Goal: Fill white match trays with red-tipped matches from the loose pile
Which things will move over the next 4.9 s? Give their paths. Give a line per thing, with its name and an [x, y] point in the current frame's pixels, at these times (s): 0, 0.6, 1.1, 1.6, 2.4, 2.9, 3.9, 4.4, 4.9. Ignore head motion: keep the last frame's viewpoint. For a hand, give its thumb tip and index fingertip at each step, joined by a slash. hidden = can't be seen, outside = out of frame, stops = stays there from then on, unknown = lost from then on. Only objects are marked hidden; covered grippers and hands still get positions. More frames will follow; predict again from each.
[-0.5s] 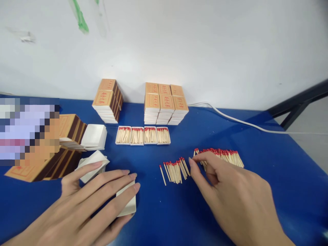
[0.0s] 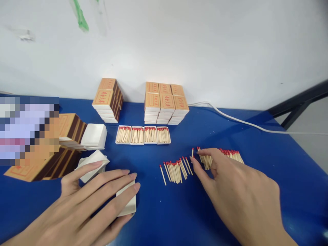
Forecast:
right hand: [203, 156]/[203, 159] [198, 161]/[199, 170] [200, 162]/[206, 174] [195, 160]/[198, 171] [205, 161]/[203, 168] [195, 163]/[199, 175] [191, 159]/[200, 171] [192, 163]/[196, 174] [204, 163]/[205, 169]

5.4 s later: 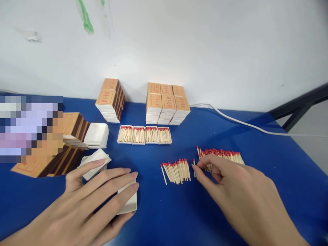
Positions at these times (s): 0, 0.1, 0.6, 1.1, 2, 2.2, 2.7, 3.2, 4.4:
right hand: [203, 165]/[203, 174] [202, 164]/[203, 173] [201, 164]/[201, 172] [197, 164]/[198, 173] [200, 153]/[201, 153] [199, 154]/[200, 155] [191, 156]/[196, 165] [195, 161]/[203, 172] [209, 160]/[208, 165]

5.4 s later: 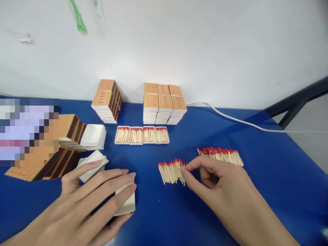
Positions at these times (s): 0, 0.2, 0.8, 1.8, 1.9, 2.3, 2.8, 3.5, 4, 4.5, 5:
right hand: [183, 169]/[190, 182] [198, 157]/[199, 162] [208, 161]/[205, 166] [188, 166]/[194, 173] [189, 169]/[194, 174] [189, 171]/[193, 181] [185, 166]/[194, 184] [181, 165]/[190, 180] [205, 156]/[208, 161] [203, 160]/[204, 166] [198, 160]/[198, 165]

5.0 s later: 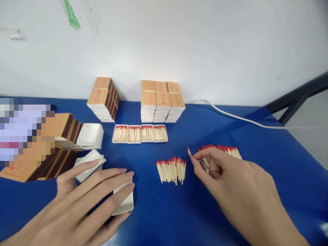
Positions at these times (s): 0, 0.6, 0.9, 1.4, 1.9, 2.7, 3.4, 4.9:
left hand: [120, 200]/[133, 188] [120, 201]/[133, 188] [120, 200]/[132, 188] [119, 201]/[132, 188] [120, 201]/[132, 188] [120, 201]/[133, 187] [117, 199]/[131, 187] [114, 209]/[135, 192]
right hand: [197, 158]/[196, 163] [185, 169]/[194, 181] [186, 171]/[194, 185] [196, 154]/[205, 171] [201, 165]/[203, 168] [203, 160]/[201, 163] [195, 162]/[201, 169] [162, 168]/[171, 164]

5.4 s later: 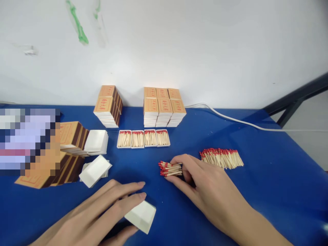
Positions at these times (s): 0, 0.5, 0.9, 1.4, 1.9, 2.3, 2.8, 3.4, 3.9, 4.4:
white match tray: [141, 202] [147, 202] [151, 188] [152, 189] [148, 193] [148, 191] [149, 185] [152, 182] [151, 185] [152, 185]
bunch of red-tipped matches: [171, 169] [171, 173] [173, 168] [174, 173] [151, 190] [150, 189] [151, 187] stops
right hand: [169, 172]/[173, 168] [175, 172]/[173, 172] [178, 165]/[176, 167] [179, 172]/[175, 171] [172, 196]/[159, 202] [156, 189]/[159, 191] [159, 188]/[161, 192] [151, 189]/[154, 185] [146, 189]/[154, 189] [157, 180]/[152, 179]

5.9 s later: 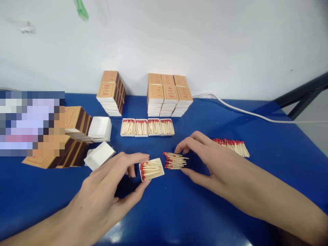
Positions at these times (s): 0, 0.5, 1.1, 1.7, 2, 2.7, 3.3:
white match tray: [152, 169] [153, 173] [154, 173] [157, 178] [156, 177] [152, 179] [152, 181]
bunch of red-tipped matches: [151, 169] [153, 173] [154, 173] [157, 179] [156, 178] [152, 179] [152, 181]
small bunch of red-tipped matches: [176, 161] [173, 160] [178, 155] [160, 175] [157, 175] [153, 177] [152, 179]
left hand: [143, 175]/[147, 158] [144, 177]/[149, 159] [144, 179]/[149, 160] [152, 187]/[153, 163] [147, 184]/[155, 164] [141, 172]/[149, 171] [141, 171]/[145, 174]
right hand: [183, 168]/[179, 158] [171, 161]/[176, 163] [180, 153]/[184, 159] [169, 178]/[161, 186] [163, 181]/[159, 177] [170, 173]/[173, 179] [165, 180]/[168, 186]

